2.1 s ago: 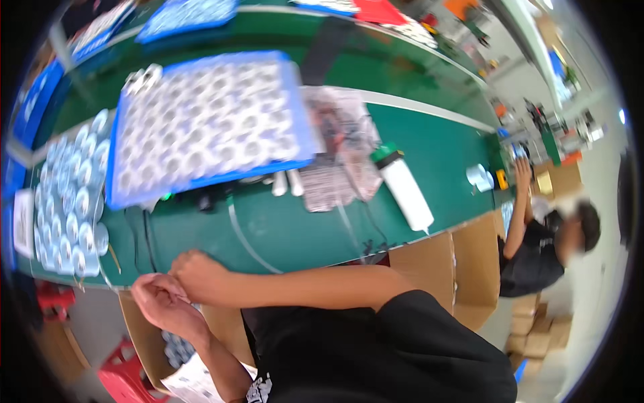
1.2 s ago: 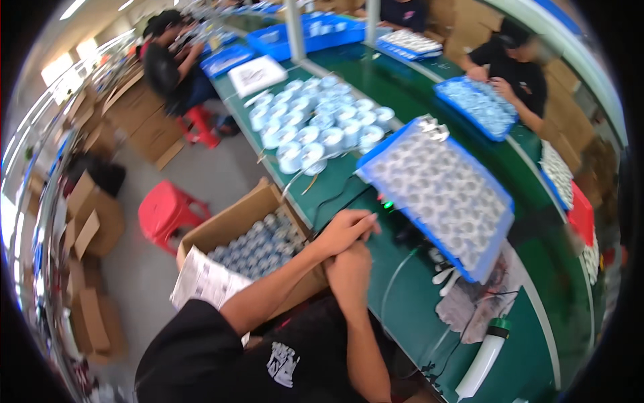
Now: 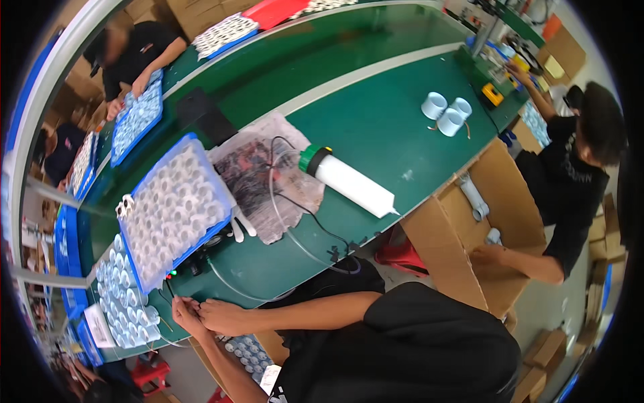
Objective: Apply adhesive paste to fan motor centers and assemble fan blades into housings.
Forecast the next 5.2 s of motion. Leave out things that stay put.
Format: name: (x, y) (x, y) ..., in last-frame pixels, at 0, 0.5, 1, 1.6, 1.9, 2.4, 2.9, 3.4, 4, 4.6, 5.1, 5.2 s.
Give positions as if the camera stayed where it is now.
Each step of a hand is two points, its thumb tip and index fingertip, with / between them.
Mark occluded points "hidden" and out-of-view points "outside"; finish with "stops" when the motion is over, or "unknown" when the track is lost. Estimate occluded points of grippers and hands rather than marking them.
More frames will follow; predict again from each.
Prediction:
light blue fan housing: (450, 123) (450, 123) (450, 124) (303, 265) (281, 271) (298, 275) (297, 273) (297, 268) stops
light blue fan housing: (434, 105) (434, 105) (437, 105) (262, 241) (249, 250) stops
light blue fan housing: (461, 107) hidden hidden (297, 214) (277, 234) (266, 242) stops
white adhesive dispenser with green cap: (349, 182) (349, 182) (349, 182) (349, 182) (349, 182) (360, 171) (374, 189) (332, 211) (322, 217) (320, 216) (311, 222) (319, 218)
left hand: (175, 297)/(189, 300) (182, 292)/(197, 300) (185, 298)/(200, 304) (191, 295)/(206, 300) (281, 289)/(252, 276) (296, 284)/(266, 265) (297, 283)/(266, 262) (296, 278)/(269, 261) (300, 278)/(268, 261) stops
right hand: (212, 328)/(209, 322) (452, 107)/(451, 90) (456, 115)/(451, 102) (311, 248)/(285, 241) (285, 261)/(265, 250) (336, 179)/(343, 141) (432, 145)/(318, 108) (342, 186)/(297, 151) (336, 214)/(289, 189) (328, 203)/(286, 185) (330, 230)/(274, 208) (344, 233)/(282, 191)

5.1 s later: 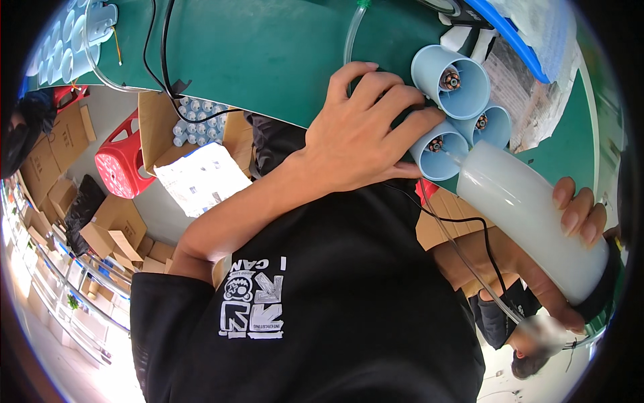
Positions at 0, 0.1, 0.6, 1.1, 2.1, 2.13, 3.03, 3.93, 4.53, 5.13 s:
light blue fan housing: (440, 151) (440, 151) (442, 152) (442, 151) (427, 138) (427, 137) (425, 136) (428, 135) stops
white adhesive dispenser with green cap: (538, 226) (538, 226) (538, 227) (537, 228) (556, 205) (556, 205) (556, 204) (555, 212) stops
left hand: (415, 161)/(437, 117) (415, 161)/(437, 117) (416, 161)/(437, 116) (422, 162)/(438, 115) (426, 151)/(464, 137) (428, 152)/(465, 137) (421, 149)/(464, 136) (433, 151)/(466, 136) stops
right hand: (546, 356)/(578, 241) (541, 356)/(587, 245) (544, 360)/(588, 253) (544, 355)/(585, 248) (569, 310)/(599, 218) (569, 310)/(599, 217) (569, 314)/(598, 218) (565, 325)/(600, 232) (569, 322)/(603, 229) (567, 327)/(616, 233)

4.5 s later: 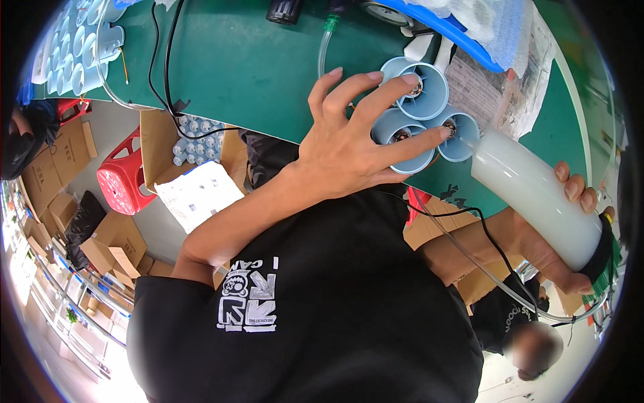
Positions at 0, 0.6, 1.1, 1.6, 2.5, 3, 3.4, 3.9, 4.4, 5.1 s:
light blue fan housing: (404, 141) (405, 141) (404, 140) (401, 141) (408, 140) (410, 141) (410, 140) (410, 139) (397, 139) (402, 127)
white adhesive dispenser with green cap: (542, 203) (543, 204) (543, 204) (540, 206) (541, 161) (539, 157) (541, 157) (540, 158) (572, 235) (533, 155)
left hand: (413, 157)/(439, 137) (412, 158)/(440, 136) (411, 156)/(439, 134) (402, 154)/(437, 135) (402, 166)/(436, 138) (406, 166)/(439, 136) (408, 164)/(440, 134) (409, 165)/(442, 133) (400, 157)/(437, 128) (409, 147)/(412, 78)
right hand: (569, 310)/(592, 208) (566, 315)/(607, 209) (564, 317)/(587, 208) (559, 322)/(586, 213) (590, 279)/(592, 156) (592, 277)/(589, 148) (591, 281)/(590, 152) (590, 284)/(594, 153) (583, 316)/(601, 249) (519, 117)/(553, 113)

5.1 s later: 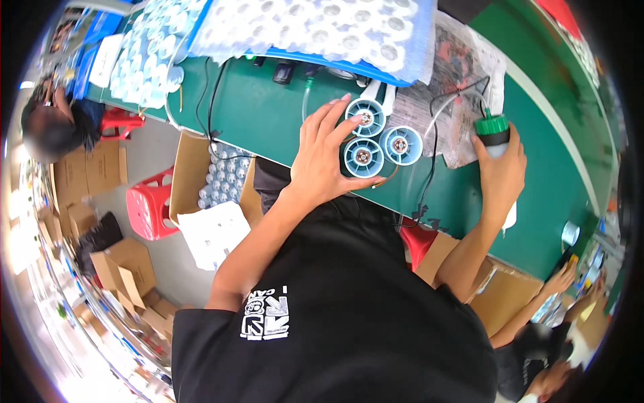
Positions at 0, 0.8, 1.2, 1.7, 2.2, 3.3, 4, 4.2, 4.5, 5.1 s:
light blue fan housing: (363, 158) (371, 164) (374, 167) (377, 165) (377, 163) (371, 171) (365, 180) (362, 177) (364, 176) (341, 162)
white fan blade: hidden outside outside outside outside (327, 119) (345, 163) (346, 164) (343, 161) (327, 149)
left hand: (376, 178)/(361, 119) (378, 180)/(360, 147) (383, 186)/(363, 154) (383, 180)/(362, 150) (384, 179)/(365, 147) (375, 185)/(359, 152) (366, 191)/(353, 160) (365, 189)/(349, 162) (365, 193)/(352, 157) (354, 186)/(330, 146)
right hand: (479, 140)/(510, 125) (331, 4)/outside outside outside outside (404, 141)/(405, 143) (376, 195)/(369, 181) (395, 204)/(388, 203) (392, 195)/(382, 183) (396, 179)/(412, 141)

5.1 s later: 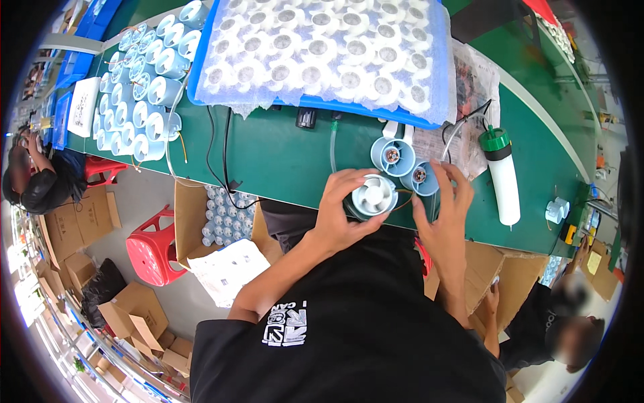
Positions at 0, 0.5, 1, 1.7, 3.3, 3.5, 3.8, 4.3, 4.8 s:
light blue fan housing: (373, 196) (320, 204) (104, 179) (205, 207) hidden hidden hidden hidden hidden
white fan blade: (373, 195) (318, 204) (100, 184) (204, 207) hidden hidden hidden hidden hidden
left hand: (384, 215)/(364, 184) (340, 219)/(321, 200) (110, 177)/(98, 180) (209, 203)/(201, 210) (239, 201)/(238, 205) (162, 233)/(167, 228) (333, 206)/(327, 171) (394, 180)/(392, 141) (400, 181)/(398, 138)
right hand: (421, 202)/(435, 167) (427, 190)/(446, 158) (418, 183)/(439, 159) (377, 206)/(371, 196) (306, 185)/(295, 169) (275, 195)/(263, 176) (280, 192)/(269, 170) (354, 236)/(342, 214) outside

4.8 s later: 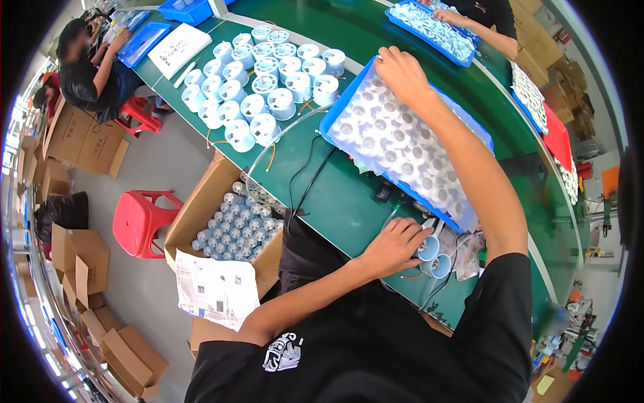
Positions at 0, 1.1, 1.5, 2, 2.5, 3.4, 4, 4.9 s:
light blue fan housing: (426, 247) (413, 251) (352, 223) (347, 209) stops
white fan blade: (380, 62) (414, 249) (353, 223) (350, 208) stops
translucent white cover sheet: (408, 146) (408, 146) (408, 146) (408, 146) (419, 148) (192, 290) (218, 286) (218, 286)
left hand: (417, 261)/(431, 229) (402, 264)/(422, 234) (361, 238)/(356, 205) (349, 227)/(337, 199) (395, 226)/(403, 224) (201, 300)/(197, 301) (221, 308)/(200, 322) (429, 280)/(443, 243)
right hand: (392, 73)/(385, 67) (431, 257)/(434, 253) (450, 242)/(458, 239) (463, 229)/(460, 217) (457, 235)/(460, 228) (350, 296)/(343, 293) (354, 297)/(349, 293) (445, 209)/(444, 205)

